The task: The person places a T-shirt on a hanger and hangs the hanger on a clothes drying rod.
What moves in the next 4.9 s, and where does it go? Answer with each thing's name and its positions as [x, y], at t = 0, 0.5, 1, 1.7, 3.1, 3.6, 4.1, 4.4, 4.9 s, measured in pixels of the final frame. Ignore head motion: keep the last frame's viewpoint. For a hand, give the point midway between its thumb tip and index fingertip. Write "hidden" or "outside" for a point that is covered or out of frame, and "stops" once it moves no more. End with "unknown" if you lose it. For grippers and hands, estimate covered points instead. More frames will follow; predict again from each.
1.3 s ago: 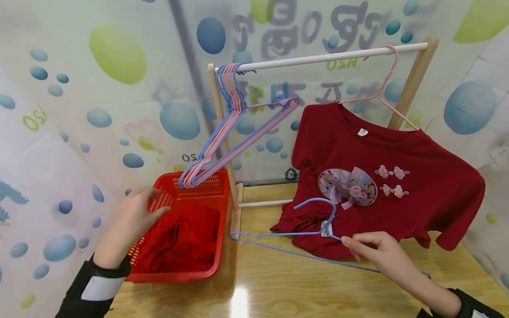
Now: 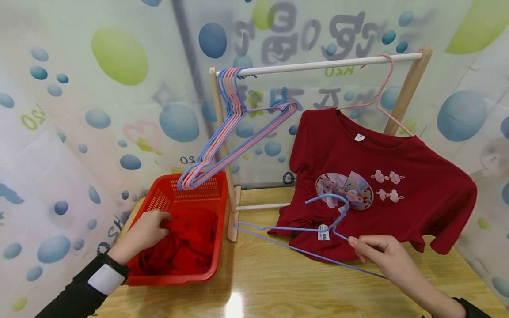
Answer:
blue clothes hanger: [329, 231] [332, 226] [335, 226] [353, 216] [366, 212] [367, 213] [364, 213] [362, 213] [370, 208]
bright red T-shirt: [181, 243] [174, 244] [170, 244] [191, 226] [281, 254] [287, 257] [290, 256] [291, 256] [287, 253]
left hand: [178, 229] [171, 235] [149, 230] [187, 183] [270, 213] [280, 228] [260, 256] [262, 265] [258, 232]
right hand: [364, 250] [366, 248] [369, 248] [381, 244] [394, 240] [395, 241] [392, 241] [389, 241] [396, 237]

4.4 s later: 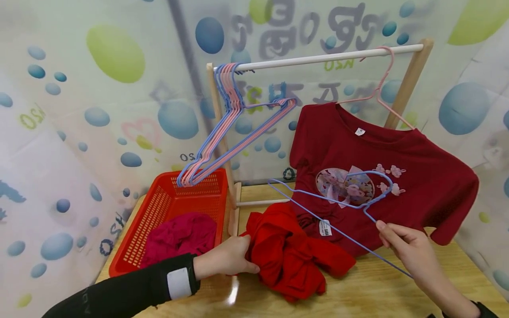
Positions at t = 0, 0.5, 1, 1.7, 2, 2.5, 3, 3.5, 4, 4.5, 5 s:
blue clothes hanger: [362, 208] [370, 204] [399, 196] [399, 208] [402, 210] [394, 215] [385, 218] [374, 221] [362, 222] [352, 227] [350, 226]
bright red T-shirt: [289, 252] [285, 249] [278, 245] [271, 241] [270, 242] [269, 243] [269, 245] [272, 249] [275, 250] [278, 252] [278, 253]
left hand: [262, 261] [258, 228] [254, 204] [248, 194] [247, 194] [244, 194] [250, 203] [256, 211] [259, 215] [266, 225] [270, 232]
right hand: [388, 236] [396, 232] [418, 220] [422, 232] [426, 234] [418, 239] [413, 242] [401, 244] [391, 246] [381, 248] [379, 247]

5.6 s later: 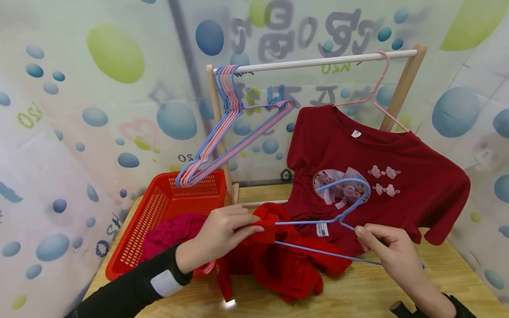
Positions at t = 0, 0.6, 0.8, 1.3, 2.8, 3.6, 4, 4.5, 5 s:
blue clothes hanger: [337, 221] [332, 219] [329, 220] [327, 221] [307, 222] [298, 219] [278, 191] [261, 180] [241, 164]
bright red T-shirt: [277, 253] [277, 253] [277, 253] [278, 254] [278, 256] [279, 257] [274, 246] [267, 240] [275, 232]
left hand: [269, 229] [272, 227] [273, 227] [277, 228] [285, 231] [285, 227] [267, 207] [253, 196] [238, 185]
right hand: [367, 240] [364, 240] [363, 240] [361, 241] [339, 240] [329, 228] [308, 256] [303, 228] [325, 203]

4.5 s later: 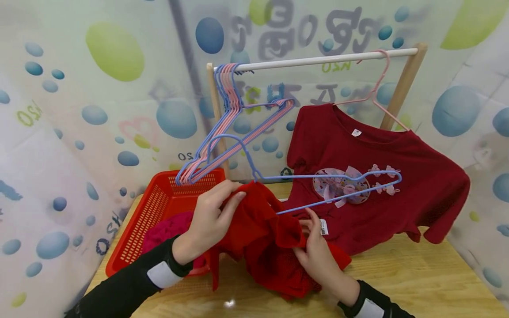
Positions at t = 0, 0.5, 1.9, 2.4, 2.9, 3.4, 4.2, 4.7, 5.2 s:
blue clothes hanger: [261, 178] [241, 163] [239, 168] [248, 177] [257, 189] [262, 195] [266, 196] [271, 198] [274, 198]
bright red T-shirt: [266, 238] [275, 230] [296, 224] [297, 228] [295, 240] [291, 243] stops
left hand: [253, 195] [237, 183] [234, 187] [243, 193] [252, 202] [258, 207] [262, 207] [268, 209] [270, 211]
right hand: [303, 226] [325, 202] [385, 174] [376, 183] [360, 199] [344, 201] [338, 205] [329, 204] [322, 203]

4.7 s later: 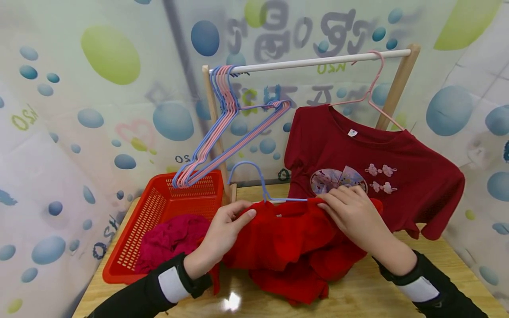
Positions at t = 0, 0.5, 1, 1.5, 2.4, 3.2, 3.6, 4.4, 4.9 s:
blue clothes hanger: [268, 199] [271, 199] [272, 200] [272, 202] [275, 203] [287, 204] [309, 207] [327, 202] [339, 200]
bright red T-shirt: [289, 245] [291, 244] [291, 244] [292, 245] [291, 246] [296, 248] [300, 249] stops
left hand: [265, 211] [267, 212] [268, 212] [269, 213] [270, 214] [281, 216] [271, 216] [230, 226] [238, 213]
right hand: [326, 204] [318, 203] [312, 203] [307, 205] [300, 206] [306, 211] [326, 214] [346, 207] [357, 207]

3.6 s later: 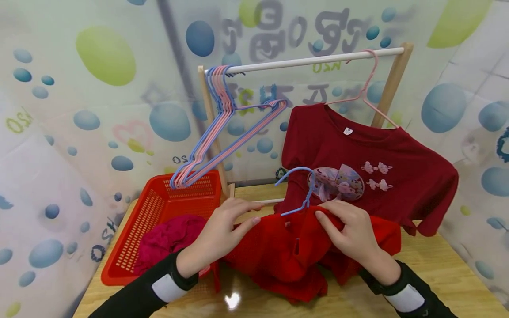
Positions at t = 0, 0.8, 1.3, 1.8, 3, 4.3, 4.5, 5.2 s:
blue clothes hanger: [306, 206] [324, 200] [335, 198] [326, 199] [291, 192] [270, 183] [270, 183] [283, 190]
left hand: [268, 215] [228, 225] [236, 213] [254, 211] [241, 218] [227, 214] [226, 213] [235, 216]
right hand: [323, 213] [342, 205] [353, 205] [341, 205] [344, 209] [402, 213] [399, 216] [354, 207]

